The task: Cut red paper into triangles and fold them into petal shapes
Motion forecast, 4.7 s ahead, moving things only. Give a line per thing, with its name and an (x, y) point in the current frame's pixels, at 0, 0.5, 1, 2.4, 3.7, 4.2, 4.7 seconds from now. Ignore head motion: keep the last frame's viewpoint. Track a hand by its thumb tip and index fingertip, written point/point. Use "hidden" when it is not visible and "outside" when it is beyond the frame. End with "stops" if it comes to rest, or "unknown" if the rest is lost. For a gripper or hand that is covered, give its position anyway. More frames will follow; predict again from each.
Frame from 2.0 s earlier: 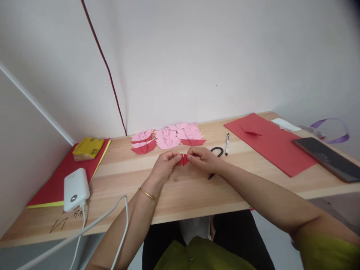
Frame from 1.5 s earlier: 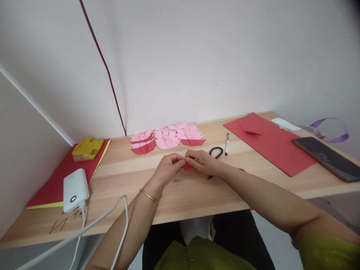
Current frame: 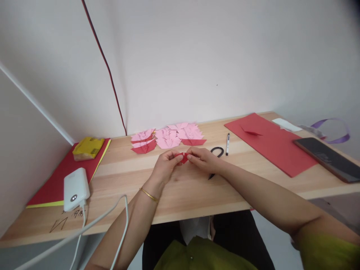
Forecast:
small red paper petal: (183, 157) (184, 164) (181, 155) (181, 153) (185, 152) (183, 148) (181, 152)
left hand: (185, 157)/(182, 158) (187, 159)/(185, 163) (188, 160)/(186, 154) (178, 159)/(175, 162) (184, 157)/(181, 158) (180, 155)/(176, 154) (186, 159)/(184, 153)
right hand: (188, 157)/(188, 161) (188, 162)/(192, 167) (188, 154)/(190, 158) (195, 143)/(194, 144) (187, 158)/(190, 159) (195, 142)/(199, 144) (186, 156)/(186, 156)

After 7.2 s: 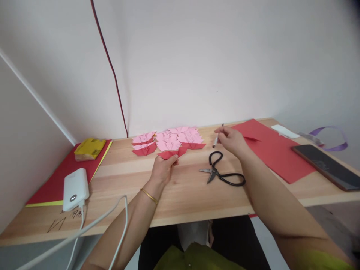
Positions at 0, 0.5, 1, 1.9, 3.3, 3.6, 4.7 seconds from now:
white pen: (218, 137) (197, 158) (203, 162) stops
left hand: (179, 156)/(175, 159) (184, 159)/(182, 162) stops
right hand: (218, 137)/(216, 134) (198, 160)/(185, 152) (188, 160)/(187, 158) stops

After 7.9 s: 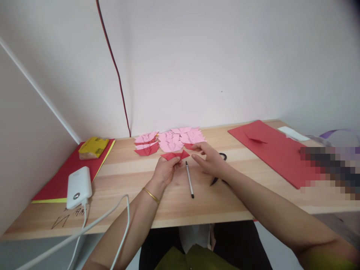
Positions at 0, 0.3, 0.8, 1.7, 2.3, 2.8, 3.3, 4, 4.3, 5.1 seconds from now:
small red paper petal: (175, 155) (187, 157) (178, 151) (181, 155) (180, 158) (180, 149) (175, 131) (176, 132) (179, 133) (179, 133)
left hand: (182, 158)/(180, 157) (186, 160)/(183, 160) (174, 150)/(169, 153) (172, 151)/(171, 156) (175, 154)/(176, 157) (173, 152)/(174, 153) (174, 152)/(175, 156) stops
right hand: (194, 157)/(190, 150) (191, 159)/(194, 160) (195, 152)/(196, 156) (193, 154)/(193, 151) (192, 155)/(188, 152) (192, 145)/(191, 147) (182, 127)/(183, 129) (187, 133)/(188, 135) (212, 144)/(213, 146) unknown

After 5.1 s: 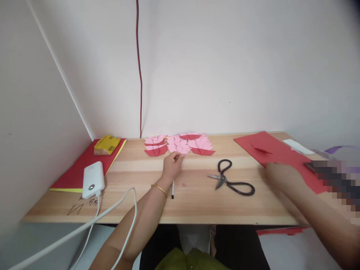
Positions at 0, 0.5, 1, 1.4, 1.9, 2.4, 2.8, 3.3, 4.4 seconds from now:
large red paper sheet: (278, 155) (277, 153) (276, 153) (269, 149) (281, 131) (211, 184) (212, 206) (225, 186) (242, 223)

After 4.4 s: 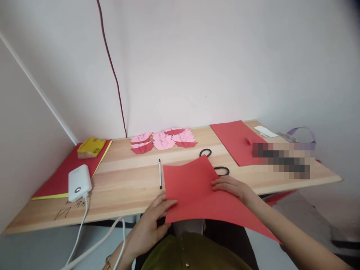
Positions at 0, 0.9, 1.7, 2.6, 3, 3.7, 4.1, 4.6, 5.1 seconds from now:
black scissors: (214, 163) (224, 149) stops
large red paper sheet: (200, 194) (179, 199) (179, 190) (172, 175) (173, 175) (177, 179) (180, 186) (178, 182) (179, 168)
left hand: (170, 223)/(180, 204) (153, 196)/(156, 191) (156, 193)/(156, 184) (156, 196)/(151, 185) (156, 191)/(156, 186) (161, 176)/(157, 169) (167, 181)/(163, 175) (166, 177)/(166, 168) (157, 164)/(155, 161)
right hand: (223, 200)/(213, 192) (229, 153)/(228, 153) (202, 174)/(195, 166) (199, 174)/(200, 175) (199, 175)/(196, 173) (200, 179)/(197, 176) (202, 176)/(200, 168) (188, 158)/(194, 161) (194, 151)/(193, 151)

